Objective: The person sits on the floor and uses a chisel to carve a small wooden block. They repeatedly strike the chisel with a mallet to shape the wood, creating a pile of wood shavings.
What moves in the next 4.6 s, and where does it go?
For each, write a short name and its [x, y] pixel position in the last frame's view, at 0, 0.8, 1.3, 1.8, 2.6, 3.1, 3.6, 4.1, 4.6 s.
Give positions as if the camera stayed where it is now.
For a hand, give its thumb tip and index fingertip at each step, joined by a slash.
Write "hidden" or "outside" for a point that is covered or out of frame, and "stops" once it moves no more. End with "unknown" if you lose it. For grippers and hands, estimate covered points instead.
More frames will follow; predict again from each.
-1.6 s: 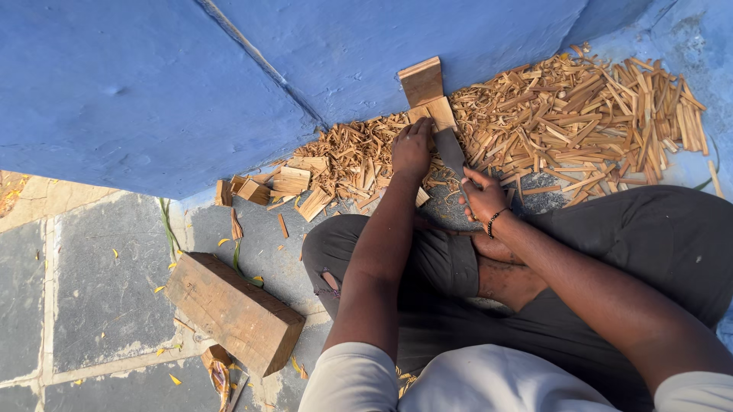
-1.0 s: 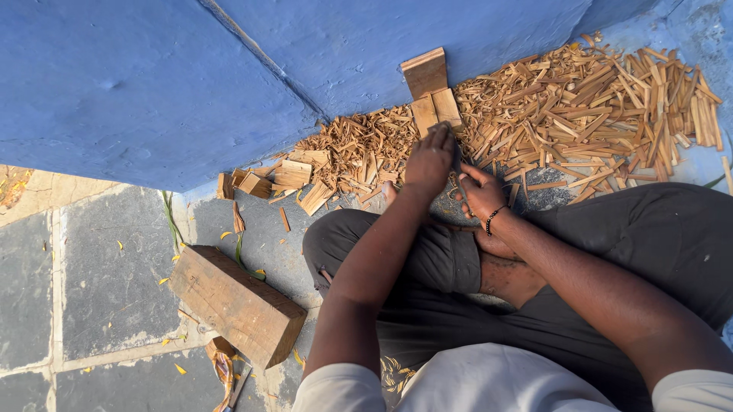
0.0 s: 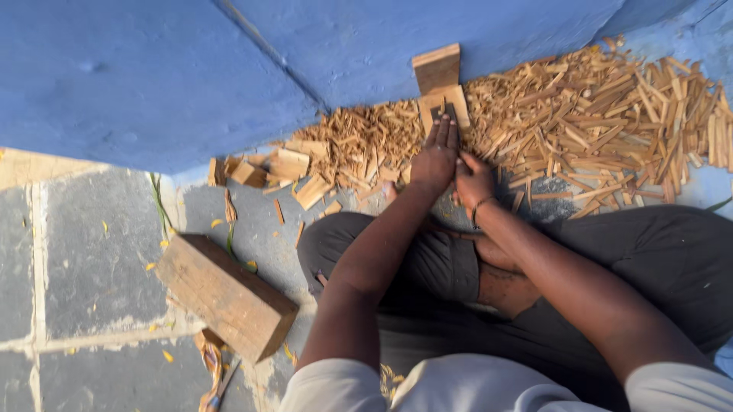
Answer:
wide flat metal chisel: [456, 143] [509, 148] [482, 150] [467, 164] [447, 166] [450, 155] [449, 162] [451, 152] [449, 143]
left hand: [451, 159]/[450, 121] [434, 138]/[433, 135] [439, 133]/[442, 128] [440, 138]/[437, 120] [451, 183]/[452, 149] [455, 169]/[453, 142] [453, 175]/[453, 148] [452, 157]/[456, 128] [449, 160]/[454, 128]
right hand: [457, 162]/[455, 153] [504, 162]/[505, 153] [483, 167]/[484, 158] [468, 179]/[471, 168] [458, 189]/[448, 180] [461, 178]/[451, 176] [460, 187]/[454, 178] [458, 172]/[454, 163] [452, 164]/[452, 153]

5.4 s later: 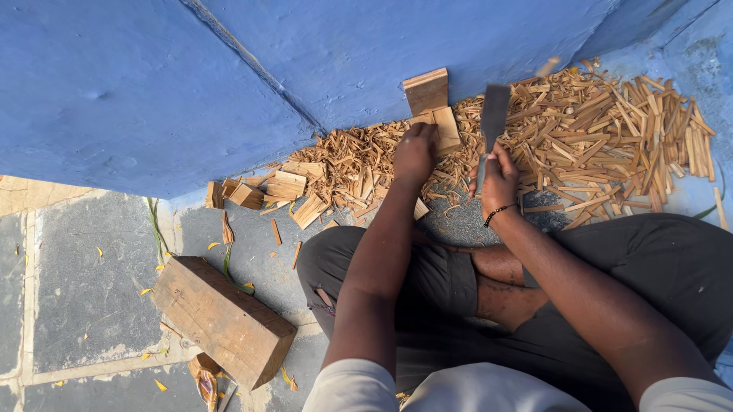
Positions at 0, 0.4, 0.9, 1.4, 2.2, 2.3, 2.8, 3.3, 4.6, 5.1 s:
wide flat metal chisel: [491, 135] [468, 153] [465, 159] [467, 168] [447, 159] [446, 155] [448, 145] [460, 143] [464, 164] [452, 166]
left hand: [429, 141]/[435, 124] [438, 141]/[440, 128] [439, 137]/[438, 127] [457, 174]/[463, 135] [455, 172]/[450, 139] [454, 166]/[450, 136] [452, 171]/[448, 137] [421, 135]/[426, 116] [436, 135]/[435, 129] [457, 183]/[452, 140]
right hand: [491, 155]/[490, 140] [470, 171]/[472, 157] [468, 175]/[468, 163] [470, 182]/[466, 170] [460, 180]/[454, 171] [459, 176]/[451, 168] [454, 159]/[446, 159] [465, 165]/[465, 146] [466, 179]/[465, 171] [461, 186]/[455, 179]

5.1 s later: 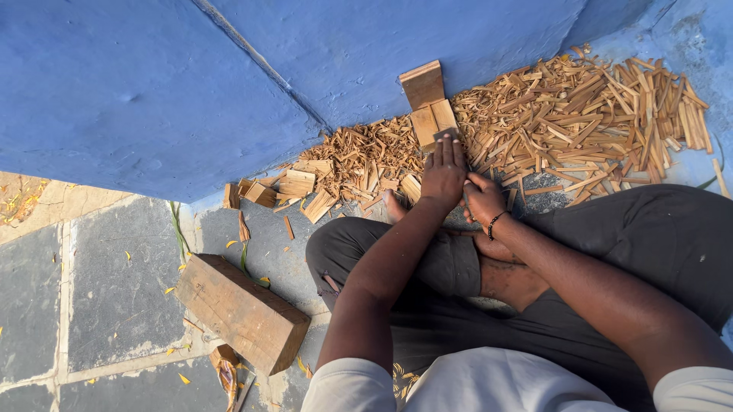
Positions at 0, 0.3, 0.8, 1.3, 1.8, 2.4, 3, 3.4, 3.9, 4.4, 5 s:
wide flat metal chisel: [456, 162] [447, 153] [449, 147] [459, 163] [451, 158] [449, 150] [442, 148] [484, 131] [479, 136] [461, 157] [483, 164]
thin wooden strip: [434, 119] [434, 119] [434, 119] [434, 119] [434, 119] hidden hidden [432, 115] [436, 122] [433, 133] [433, 156]
left hand: [461, 179]/[454, 137] [455, 171]/[443, 135] [452, 153]/[444, 123] [461, 174]/[452, 142] [451, 167]/[443, 134] [447, 150]/[441, 124] [440, 154]/[435, 122] [437, 127]/[424, 120] [436, 125]/[438, 119] [439, 139]/[426, 119] [433, 149]/[440, 148]
right hand: [465, 182]/[459, 176] [458, 170]/[452, 165] [458, 164]/[448, 160] [464, 181]/[456, 176] [459, 176]/[452, 171] [455, 163]/[446, 163] [449, 163]/[447, 156] [484, 146]/[476, 143] [476, 154]/[471, 149] [463, 172]/[462, 165] [480, 177]/[478, 170]

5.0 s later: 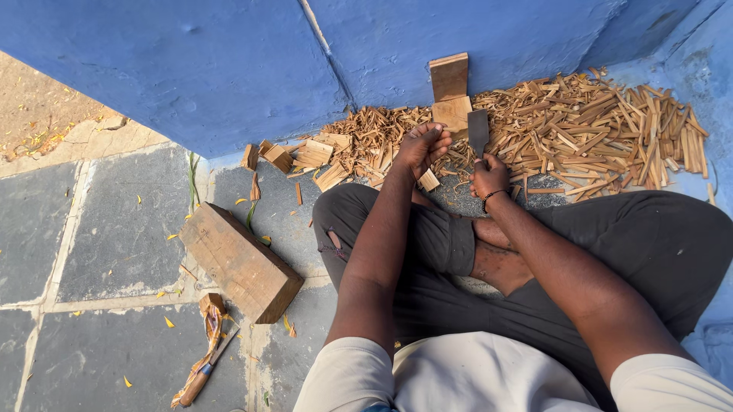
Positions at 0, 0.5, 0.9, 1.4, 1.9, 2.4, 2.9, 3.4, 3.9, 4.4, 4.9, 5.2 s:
wide flat metal chisel: [480, 150] [473, 148] [464, 142] [460, 140] [459, 155] [454, 159] [453, 155] [452, 147] [453, 140] [456, 138] [479, 129] [478, 129]
thin wooden strip: [436, 133] [441, 111] [436, 115] [441, 111] [439, 111] [441, 110] [444, 109] [443, 108] [443, 108] [443, 107] stops
left hand: [437, 126]/[443, 127] [431, 117]/[433, 114] [430, 121]/[430, 122] [439, 124]/[441, 124] [434, 125]/[442, 116] [433, 128]/[443, 117] [440, 126]/[445, 116] [440, 127]/[442, 110] [446, 144]/[444, 116] [448, 132]/[446, 110] [443, 114]/[431, 112] [442, 117]/[440, 109]
right hand: [476, 160]/[475, 157] [469, 160]/[471, 154] [461, 156]/[461, 152] [457, 155]/[459, 150] [458, 170]/[460, 164] [456, 176]/[460, 169] [452, 169]/[452, 164] [452, 161]/[452, 159] [455, 159]/[454, 154] [454, 151]/[448, 149] [472, 149]/[473, 142] [471, 148]/[473, 141]

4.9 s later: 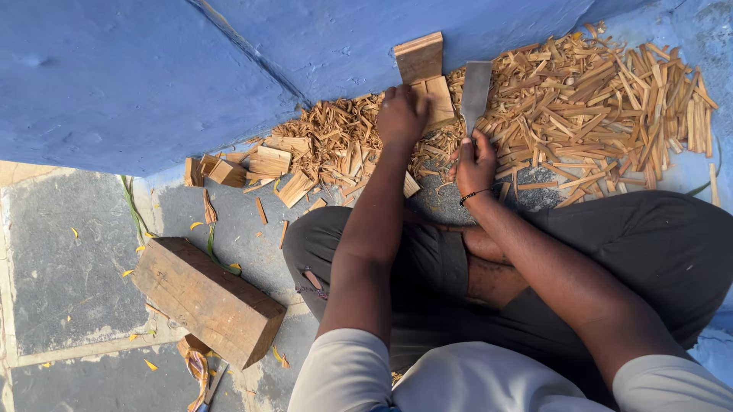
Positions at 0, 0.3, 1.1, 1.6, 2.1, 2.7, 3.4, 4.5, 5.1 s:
wide flat metal chisel: [472, 114] [470, 114] [490, 132] [472, 151] [448, 107] [434, 126] [455, 118] [462, 129] [462, 127]
narrow wooden stick: hidden hidden hidden hidden hidden [571, 101] [510, 116] [431, 94] [430, 103]
left hand: [428, 100]/[412, 97] [426, 102]/[423, 93] [312, 153]/[313, 142] [379, 181]/[368, 173] [490, 109]/[500, 98] [558, 106]/[569, 98] [508, 121]/[510, 118] [423, 109]/[421, 104] [420, 114]/[427, 103]
right hand: [465, 141]/[464, 130] [463, 138]/[464, 127] [483, 151]/[482, 142] [461, 155]/[474, 147] [444, 143]/[450, 135] [430, 149]/[442, 135] [442, 151]/[456, 142] [454, 150]/[457, 141] [453, 150]/[455, 140]

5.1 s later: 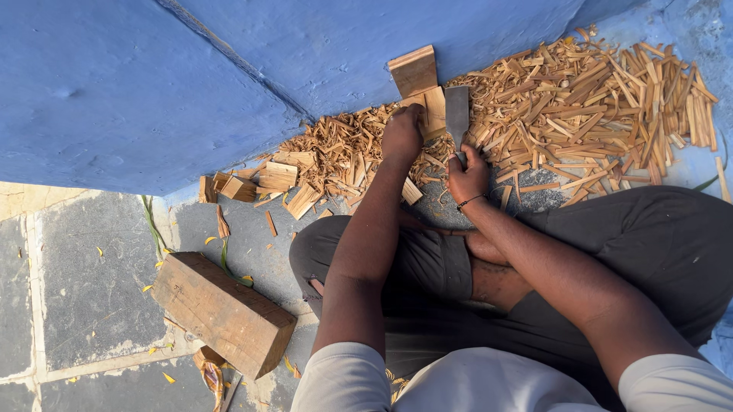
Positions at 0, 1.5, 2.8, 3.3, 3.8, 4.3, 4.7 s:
narrow wooden stick: [425, 111] [425, 122] [448, 92] [428, 92] [423, 96] [418, 99] [424, 97]
left hand: [415, 122]/[422, 111] [428, 128]/[431, 123] [439, 88]/[442, 71] [424, 107]/[432, 101] [420, 124]/[434, 116] [431, 125]/[428, 114] [427, 117]/[428, 112]

